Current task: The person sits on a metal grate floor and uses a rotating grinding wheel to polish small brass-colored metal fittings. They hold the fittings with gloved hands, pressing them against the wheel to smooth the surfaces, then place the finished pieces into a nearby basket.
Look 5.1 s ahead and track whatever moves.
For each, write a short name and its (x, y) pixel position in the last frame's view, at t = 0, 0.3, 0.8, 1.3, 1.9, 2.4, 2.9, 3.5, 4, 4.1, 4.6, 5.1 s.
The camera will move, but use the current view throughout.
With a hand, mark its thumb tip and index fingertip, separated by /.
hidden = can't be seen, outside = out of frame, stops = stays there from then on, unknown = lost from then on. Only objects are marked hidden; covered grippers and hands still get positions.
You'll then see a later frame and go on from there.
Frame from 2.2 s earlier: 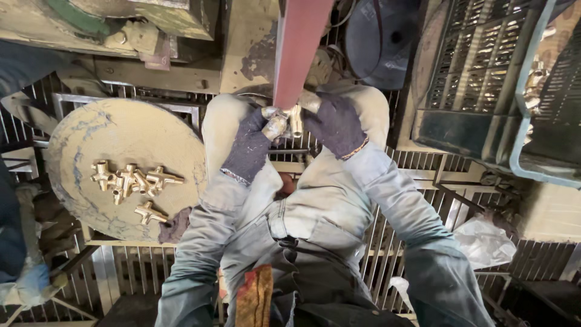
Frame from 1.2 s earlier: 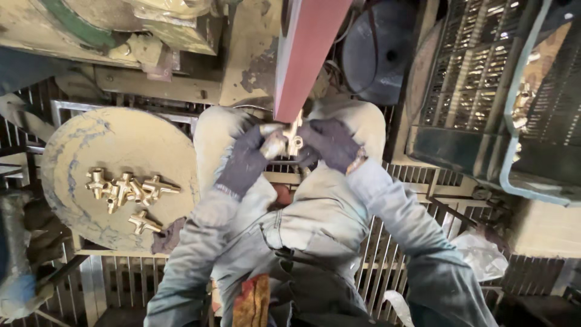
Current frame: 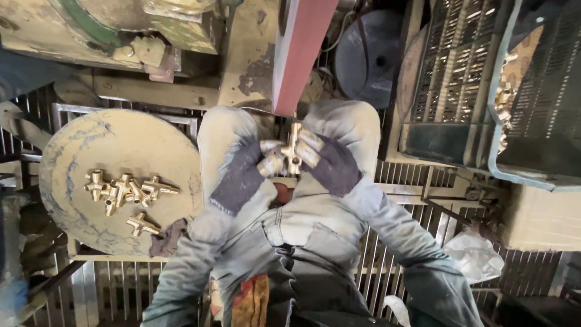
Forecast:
brass cross-shaped fitting: (292, 150) (296, 125) (292, 120) (293, 128) (304, 162) (283, 186) (292, 182) (297, 139) (297, 131) (297, 128) (296, 120) (292, 123)
left hand: (280, 159)/(286, 147) (281, 130)/(287, 122) (281, 126)/(284, 118) (279, 126)/(281, 118) (287, 185)/(286, 164) (268, 194)/(270, 173) (269, 185)/(277, 164) (282, 141)/(290, 131) (281, 130)/(285, 122) (281, 130)/(285, 121) (281, 128)/(284, 119) (281, 128)/(284, 117)
right hand: (301, 161)/(299, 147) (309, 137)/(304, 127) (291, 128)/(314, 116) (299, 109)/(299, 120) (304, 176)/(296, 164) (294, 197)/(284, 175) (308, 190)/(305, 174) (309, 150)/(311, 132) (305, 136)/(307, 116) (305, 134)/(305, 114) (304, 119)/(305, 113) (305, 107)/(308, 123)

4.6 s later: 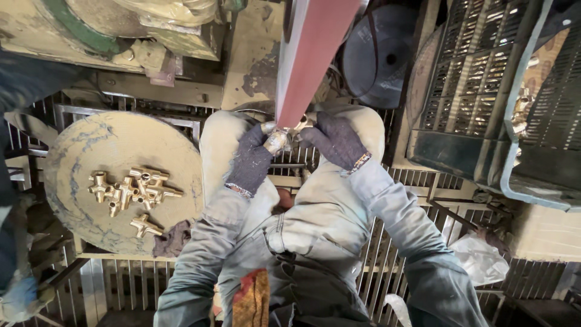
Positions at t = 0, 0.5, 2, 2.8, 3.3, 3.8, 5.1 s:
brass cross-shaped fitting: (296, 130) (291, 133) (292, 180) (295, 133) (293, 138) (299, 135) (289, 197)
left hand: (280, 138)/(284, 127) (281, 137)/(284, 125) (270, 202)/(280, 176) (281, 137)/(287, 129) (279, 141)/(285, 132) (281, 140)/(286, 130) (259, 196)/(268, 183)
right hand: (304, 131)/(305, 124) (306, 117)/(309, 133) (302, 189)/(308, 171) (302, 136)/(314, 126) (303, 134)/(300, 136) (313, 150)/(308, 121) (292, 216)/(290, 174)

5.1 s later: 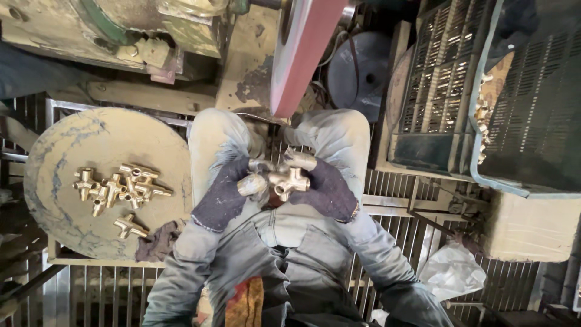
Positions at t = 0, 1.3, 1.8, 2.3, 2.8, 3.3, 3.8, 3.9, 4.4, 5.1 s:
brass cross-shaped fitting: (290, 182) (292, 124) (292, 124) (296, 156) (284, 169) (292, 182) (296, 176) (292, 180) (295, 151) (296, 120)
left hand: (262, 181)/(269, 170) (276, 126)/(281, 121) (277, 128)/(282, 126) (285, 170)/(281, 153) (281, 186)/(271, 166) (274, 197)/(276, 169) (268, 201)/(267, 174) (269, 201)/(270, 177) (275, 159)/(277, 145) (275, 125)/(279, 121)
right hand: (293, 201)/(291, 159) (286, 135)/(305, 120) (291, 132)/(300, 113) (296, 168)/(294, 144) (290, 188)/(289, 158) (295, 187)/(279, 169) (290, 188)/(297, 161) (290, 185)/(296, 166) (298, 157)/(308, 136) (291, 128)/(296, 116)

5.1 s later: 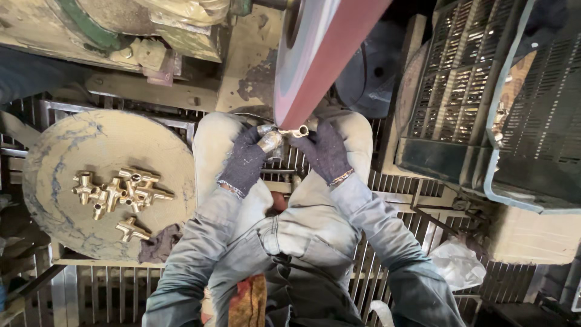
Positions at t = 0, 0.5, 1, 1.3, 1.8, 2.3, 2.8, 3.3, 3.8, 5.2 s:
brass cross-shaped fitting: (295, 132) (290, 135) (303, 179) (346, 172) hidden hidden hidden hidden hidden hidden
brass cross-shaped fitting: (131, 230) (131, 230) (131, 230) (131, 230) (131, 230) (131, 230) (127, 212) (250, 199) (278, 206) (281, 197)
left hand: (274, 137)/(278, 132) (275, 138)/(279, 134) (290, 197)/(281, 180) (274, 203)/(272, 179) (143, 207)/(140, 201) (131, 237)/(118, 235) (130, 220)/(125, 213) (242, 214)/(243, 196) (251, 209)/(257, 195) (249, 208)/(261, 187)
right hand: (291, 141)/(295, 128) (291, 136)/(308, 126) (298, 188)/(297, 165) (347, 183)/(351, 170) (531, 162)/(540, 160) (534, 161)/(540, 160) (390, 184)/(393, 179) (266, 226)/(268, 191) (303, 207)/(293, 192) (288, 211)/(295, 189)

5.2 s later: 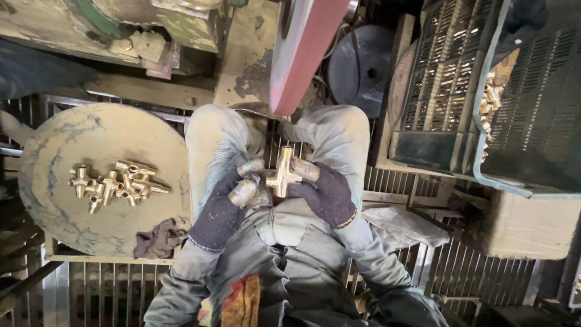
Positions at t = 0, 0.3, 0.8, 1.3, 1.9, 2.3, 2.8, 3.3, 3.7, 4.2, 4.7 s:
brass cross-shaped fitting: (283, 175) (280, 176) (294, 149) (291, 121) (291, 120) (292, 126) (295, 128) (281, 172) (281, 175) (288, 143) (292, 130)
left hand: (251, 185)/(263, 166) (261, 195)/(267, 171) (275, 165)/(280, 151) (276, 127)/(283, 123) (277, 128)/(279, 118) (278, 127)/(280, 118) (280, 124)/(283, 117) (269, 177)/(271, 159) (265, 179)/(271, 157) (273, 142)/(280, 133) (275, 129)/(279, 122)
right hand: (290, 190)/(297, 166) (290, 190)/(294, 169) (301, 161)/(306, 141) (297, 127)/(304, 107) (302, 116)/(304, 118) (305, 125)/(305, 127) (310, 129)/(299, 117) (294, 177)/(288, 166) (295, 185)/(296, 164) (296, 153)/(302, 134) (298, 136)/(302, 123)

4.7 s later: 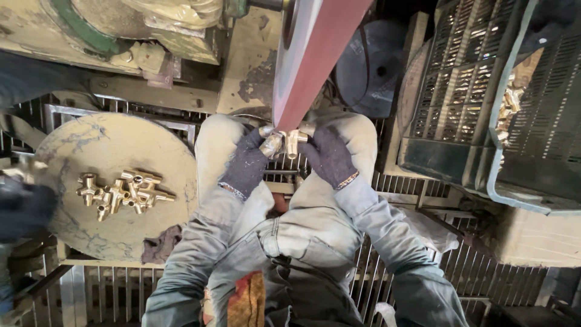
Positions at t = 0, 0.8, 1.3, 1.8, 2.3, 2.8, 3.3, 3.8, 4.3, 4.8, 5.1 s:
brass cross-shaped fitting: (293, 141) (289, 138) (292, 136) (293, 180) (289, 179) (284, 196) (300, 185) (286, 194) (296, 189) (296, 152) (292, 141)
left hand: (275, 140)/(280, 132) (275, 138)/(280, 130) (278, 137)/(283, 130) (271, 184)/(272, 164) (271, 203)/(273, 186) (260, 207)/(269, 193) (257, 191)/(268, 182) (265, 206)/(272, 186) (272, 200)/(279, 179) (282, 158)/(289, 147) (282, 141)/(288, 134)
right hand: (299, 146)/(304, 132) (302, 132)/(305, 135) (307, 122)/(306, 134) (298, 191)/(304, 171) (292, 197)/(300, 178) (296, 208)/(281, 174) (307, 196)/(303, 167) (290, 206)/(291, 178) (304, 206)/(304, 197) (303, 163)/(304, 151) (306, 152)/(298, 139)

